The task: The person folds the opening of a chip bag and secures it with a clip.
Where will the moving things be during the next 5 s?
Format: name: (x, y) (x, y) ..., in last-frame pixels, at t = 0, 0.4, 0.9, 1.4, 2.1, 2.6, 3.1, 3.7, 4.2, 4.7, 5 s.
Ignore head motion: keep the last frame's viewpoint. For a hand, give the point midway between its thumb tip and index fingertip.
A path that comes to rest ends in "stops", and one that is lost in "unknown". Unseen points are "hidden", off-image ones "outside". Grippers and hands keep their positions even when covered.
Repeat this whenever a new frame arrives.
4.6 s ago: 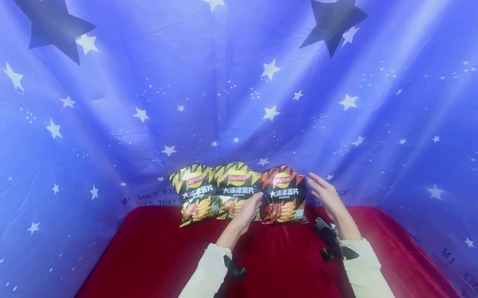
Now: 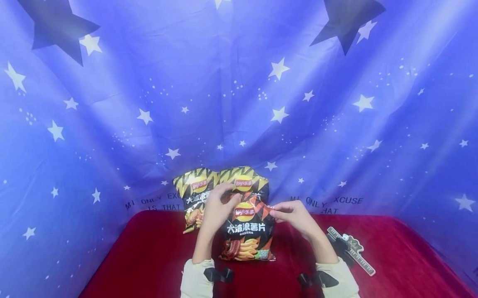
left hand: (244, 192) (257, 196) (256, 197) (253, 198) (249, 201) (254, 201) (252, 203) stops

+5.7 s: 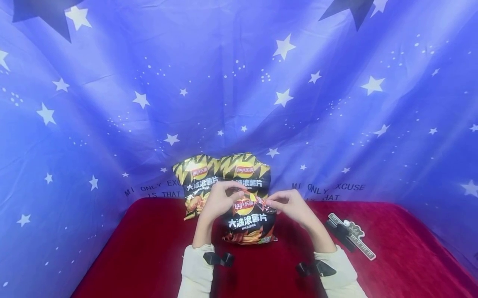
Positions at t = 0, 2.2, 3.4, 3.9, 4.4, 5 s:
black bag clip: (341, 233) (334, 232) (302, 200) (293, 190) (290, 190) (286, 190)
right hand: (272, 203) (349, 229) (313, 197) (303, 186) (301, 185) (298, 184)

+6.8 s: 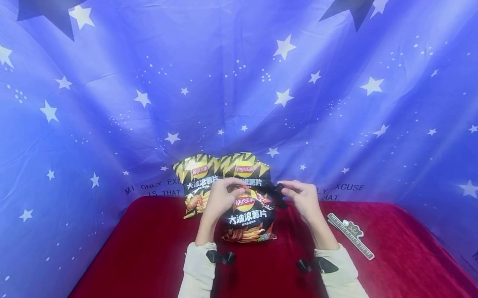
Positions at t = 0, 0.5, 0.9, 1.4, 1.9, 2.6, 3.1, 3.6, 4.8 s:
black bag clip: (273, 191) (271, 192) (269, 193) (266, 192) (264, 190) (261, 191) (259, 191) (258, 192) (256, 194)
right hand: (287, 187) (284, 186) (282, 187) (279, 187) (277, 186) (276, 187) (272, 187) (270, 188) (268, 189)

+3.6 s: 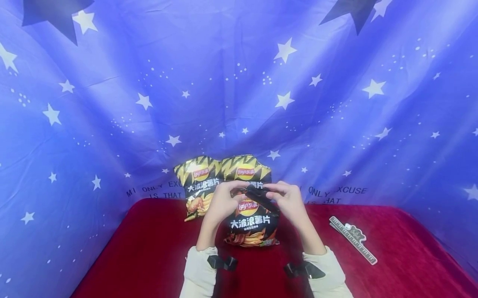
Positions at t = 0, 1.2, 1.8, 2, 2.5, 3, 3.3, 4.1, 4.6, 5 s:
left hand: (254, 191) (252, 192) (255, 192) (254, 192) (252, 193) (258, 192) (259, 190) (257, 190) (257, 189) (232, 184)
right hand: (271, 190) (269, 192) (269, 192) (269, 192) (268, 192) (268, 192) (269, 195) (272, 204) (280, 211) (282, 210)

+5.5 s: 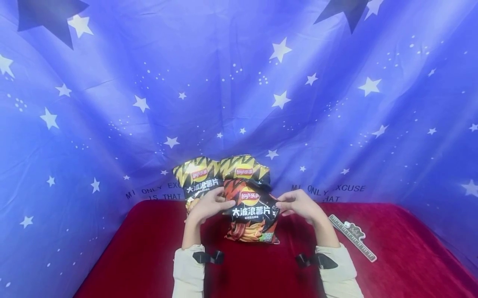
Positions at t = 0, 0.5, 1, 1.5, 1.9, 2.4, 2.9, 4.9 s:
red and black chip bag: (251, 212) (252, 211) (253, 209) (255, 202) (263, 190) (283, 183) (292, 181) (297, 187)
black bag clip: (262, 186) (264, 185) (266, 185) (271, 179) (284, 170) (302, 159) (309, 158) (310, 166)
left hand: (236, 196) (237, 198) (239, 197) (241, 188) (248, 178) (268, 170) (279, 170) (283, 181)
right hand: (282, 206) (282, 205) (283, 205) (288, 199) (300, 187) (318, 176) (323, 174) (331, 174)

